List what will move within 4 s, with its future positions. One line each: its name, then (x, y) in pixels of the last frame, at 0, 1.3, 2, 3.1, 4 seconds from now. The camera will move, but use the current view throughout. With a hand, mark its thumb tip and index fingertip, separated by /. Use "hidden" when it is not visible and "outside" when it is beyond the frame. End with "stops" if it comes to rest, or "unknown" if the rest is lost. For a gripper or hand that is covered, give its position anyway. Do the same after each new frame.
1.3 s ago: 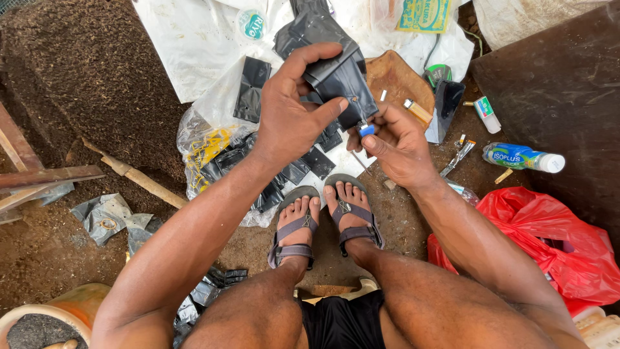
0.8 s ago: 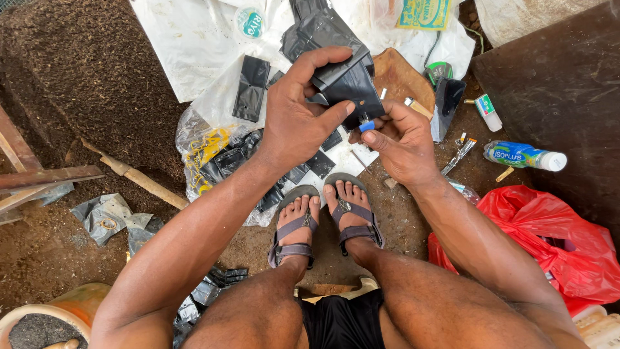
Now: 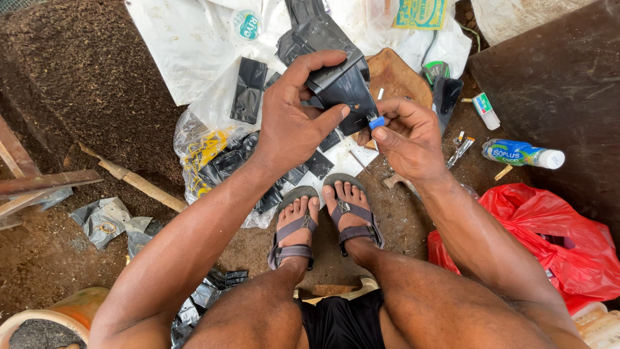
folded black plastic bags: (335, 74) (344, 83) (335, 88) (332, 87) (329, 69)
small metal hole punch with blue grips: (376, 121) (358, 132) (400, 125) (393, 123) (361, 123)
left hand: (345, 110)/(341, 57) (352, 111)/(347, 60) (325, 79)/(331, 91) (341, 108)/(332, 58) (343, 105)/(332, 51)
right hand: (379, 133)/(373, 109) (361, 142)/(358, 120) (354, 127)/(375, 118) (363, 125)/(369, 126) (360, 134)/(356, 111)

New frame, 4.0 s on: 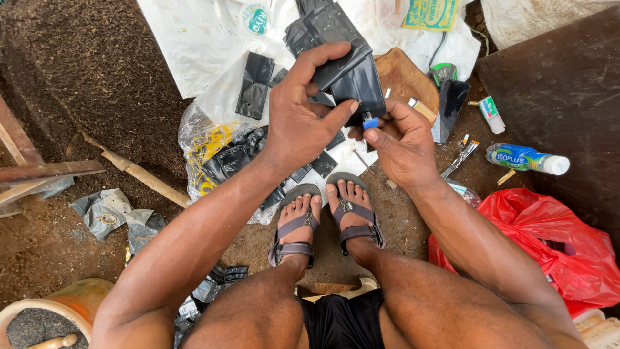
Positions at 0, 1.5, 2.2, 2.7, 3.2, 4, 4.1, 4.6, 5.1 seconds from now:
folded black plastic bags: (341, 66) (342, 73) (351, 74) (354, 81) (353, 86) (349, 105) (349, 104) (353, 102) (331, 66)
small metal hole punch with blue grips: (370, 122) (382, 117) (367, 128) (363, 126) (418, 127) (404, 122) (403, 120) (419, 117) (378, 120)
left hand: (353, 103)/(345, 47) (351, 105)/(343, 49) (356, 103)/(346, 51) (359, 106)/(349, 55) (351, 105)/(349, 82) (336, 88)/(345, 77) (338, 90)/(344, 75) (345, 92)/(347, 74) (343, 92)/(329, 43)
right hand: (368, 133)/(365, 110) (383, 129)/(381, 107) (368, 139)/(364, 115) (363, 137)/(362, 117) (378, 127)/(386, 100) (368, 124)/(373, 118) (362, 127)/(376, 122) (383, 112)/(387, 114) (390, 127)/(367, 101)

